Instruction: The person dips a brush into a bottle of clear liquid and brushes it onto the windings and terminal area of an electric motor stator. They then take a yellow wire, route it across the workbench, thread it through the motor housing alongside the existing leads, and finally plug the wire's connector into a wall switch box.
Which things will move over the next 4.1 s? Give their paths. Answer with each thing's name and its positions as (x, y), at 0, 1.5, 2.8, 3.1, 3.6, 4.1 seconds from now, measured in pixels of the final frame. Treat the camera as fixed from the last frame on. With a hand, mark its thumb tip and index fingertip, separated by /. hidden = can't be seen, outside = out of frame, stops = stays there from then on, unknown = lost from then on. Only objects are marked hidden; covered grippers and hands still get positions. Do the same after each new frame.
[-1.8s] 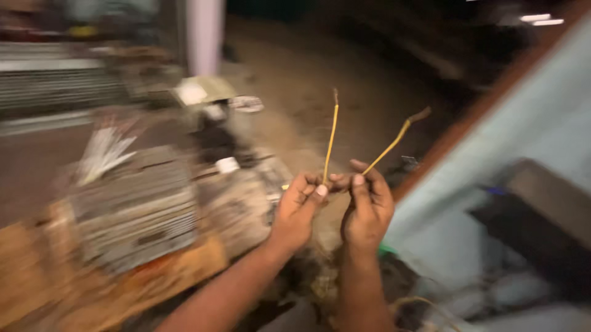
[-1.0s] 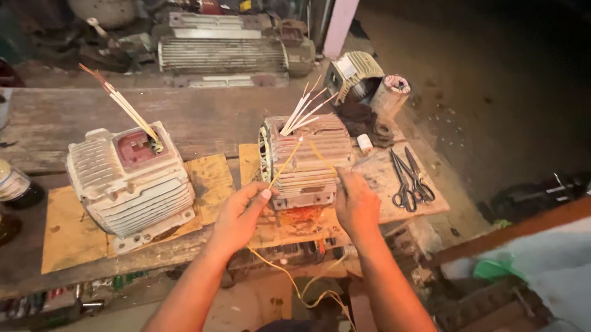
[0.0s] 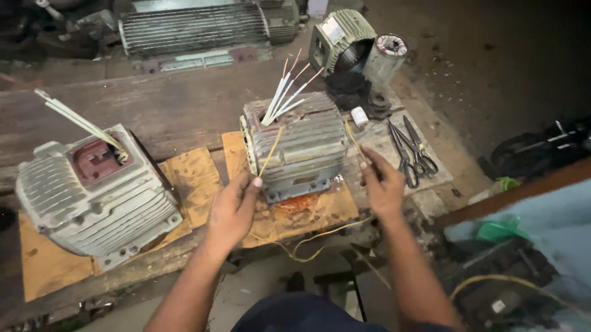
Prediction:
yellow test wire: (269, 157) (248, 64) (245, 62) stops
yellow test wire: (356, 143) (321, 122) (308, 94) stops
left hand: (255, 182)/(255, 186) (231, 71)/(227, 73) (228, 71)/(224, 73) stops
right hand: (362, 165)/(362, 148) (333, 149)/(330, 129) (321, 122)/(318, 100) stops

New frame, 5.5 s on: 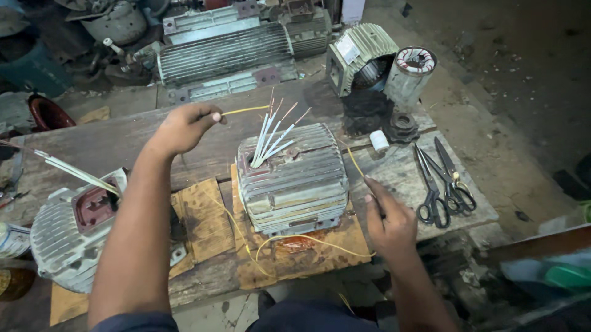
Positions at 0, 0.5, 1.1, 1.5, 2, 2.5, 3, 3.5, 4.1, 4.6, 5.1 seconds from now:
yellow test wire: (240, 111) (247, 111) (238, 108) (237, 113) (231, 112) (222, 108) stops
yellow test wire: (356, 164) (352, 164) (315, 135) (317, 139) (316, 139) (314, 139) (319, 139) (327, 133) (320, 159) (302, 134) (311, 131)
left hand: (219, 115)/(222, 117) (227, 117)/(230, 117) (217, 117)/(217, 114) (215, 120)/(214, 119) (209, 119)/(208, 117) (199, 114)/(196, 114) (198, 110)/(195, 112) (197, 112)/(193, 114) (198, 113)/(196, 112) stops
right hand: (370, 198)/(369, 179) (367, 198)/(365, 179) (334, 166)/(328, 145) (334, 168)/(330, 149) (335, 170)/(330, 149) (334, 170)/(329, 149) (338, 168)/(332, 147) (341, 170)/(336, 149) (338, 191)/(332, 167) (322, 161)/(316, 142) (327, 153)/(322, 135)

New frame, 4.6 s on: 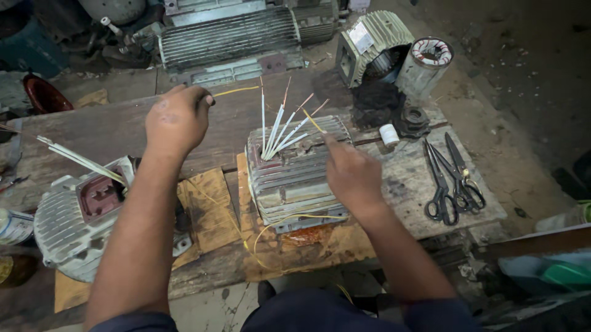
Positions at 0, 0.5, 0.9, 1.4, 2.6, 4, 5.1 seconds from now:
yellow test wire: (231, 91) (233, 90) (239, 94) (243, 93) (274, 95) (265, 92) (265, 93)
yellow test wire: (316, 124) (325, 122) (365, 132) (376, 158) (384, 180) (339, 135) (334, 129)
left hand: (209, 98)/(205, 100) (211, 97)/(208, 100) (215, 103)/(214, 104) (220, 101)/(222, 103) (253, 97)/(254, 97) (246, 94)/(247, 92) (246, 95)/(248, 92)
right hand: (336, 153)/(330, 134) (340, 146)/(336, 127) (378, 166)/(380, 147) (390, 189)/(392, 171) (386, 217)/(395, 200) (350, 166)/(351, 148) (345, 155)/(345, 137)

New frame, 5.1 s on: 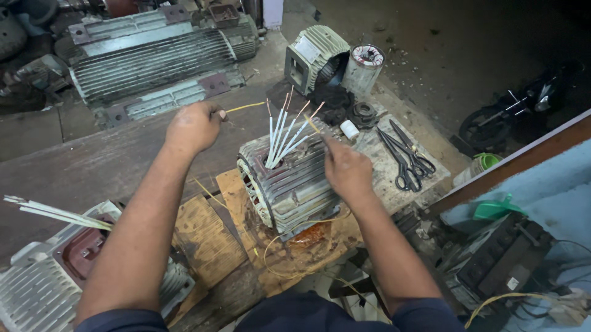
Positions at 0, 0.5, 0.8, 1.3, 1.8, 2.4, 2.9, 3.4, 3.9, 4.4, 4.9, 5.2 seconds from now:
yellow test wire: (241, 108) (241, 108) (242, 107) (240, 107) (238, 109) (239, 109) (235, 110) (232, 112) (228, 115) (163, 167) (204, 126) (224, 142)
yellow test wire: (316, 129) (329, 128) (331, 126) (334, 124) (347, 114) (328, 155) (321, 216) (365, 193) (359, 179) (346, 211) (277, 240) (261, 227)
left hand: (224, 112)/(222, 110) (226, 112)/(222, 109) (227, 111)/(226, 113) (227, 109)/(225, 109) (224, 112)/(220, 109) (223, 114)/(220, 113) (220, 115)/(217, 115) (219, 118)/(218, 121) (215, 121)/(214, 124) (146, 193)/(152, 192) (189, 148)/(183, 147) (211, 154)/(209, 144)
right hand: (330, 150)/(327, 134) (346, 152)/(343, 138) (343, 153)/(340, 139) (343, 153)/(341, 137) (360, 153)/(363, 136) (350, 174)/(349, 160) (340, 237)/(337, 219) (382, 211)/(379, 199) (374, 195)/(372, 184) (358, 225)/(348, 223) (271, 255)/(273, 250) (249, 240)/(256, 242)

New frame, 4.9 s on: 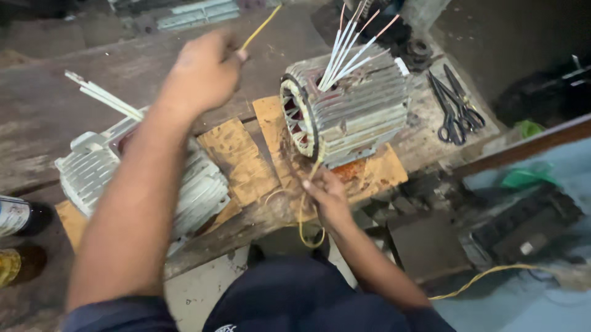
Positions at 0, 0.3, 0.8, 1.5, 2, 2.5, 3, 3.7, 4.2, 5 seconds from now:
yellow test wire: (259, 30) (274, 55) (277, 55) (276, 65) (270, 107) (268, 113) (269, 110) (270, 113) stops
yellow test wire: (314, 170) (301, 154) (300, 128) (308, 141) (434, 141) (439, 122) (439, 114) (386, 80) (388, 78) (397, 49)
left hand: (241, 54)/(233, 53) (260, 68)/(257, 57) (263, 67)/(260, 60) (260, 82)/(255, 81) (251, 122)/(254, 113) (249, 131)/(251, 118) (255, 129)/(251, 125) (263, 132)/(257, 126) (264, 139)/(259, 129) (262, 137)/(260, 130)
right hand: (306, 183)/(309, 179) (287, 165)/(293, 168) (289, 137)/(291, 142) (306, 148)/(308, 144) (430, 163)/(432, 146) (438, 144)/(440, 127) (438, 137)/(441, 119) (400, 105)/(400, 87) (396, 103)/(395, 85) (411, 85)/(412, 66)

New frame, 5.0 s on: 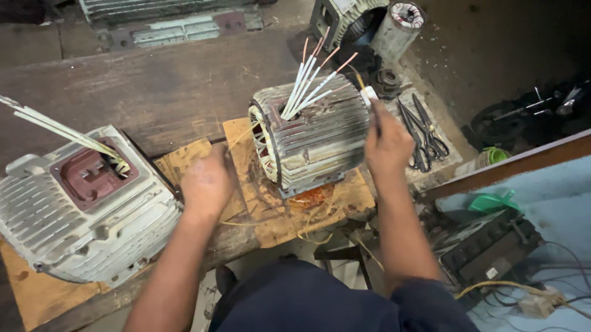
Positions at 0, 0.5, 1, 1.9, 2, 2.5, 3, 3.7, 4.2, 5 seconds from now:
yellow test wire: (361, 83) (352, 86) (357, 83) (354, 67) (355, 65) (355, 70) (355, 73) (353, 73) (333, 62) (328, 66)
left hand: (228, 162)/(227, 153) (228, 158)/(226, 151) (226, 157)/(222, 153) (218, 161)/(216, 153) (218, 160)/(215, 152) (226, 159)/(223, 148) (230, 156)/(227, 147) (227, 154)/(225, 148) stops
right hand: (374, 117)/(374, 100) (369, 111)/(369, 92) (373, 109)/(370, 91) (366, 94)/(363, 76) (369, 92)/(367, 73) (372, 93)/(370, 79) (372, 95)/(371, 81) (369, 94)/(367, 78) (352, 85)/(348, 69) (348, 84)/(343, 70)

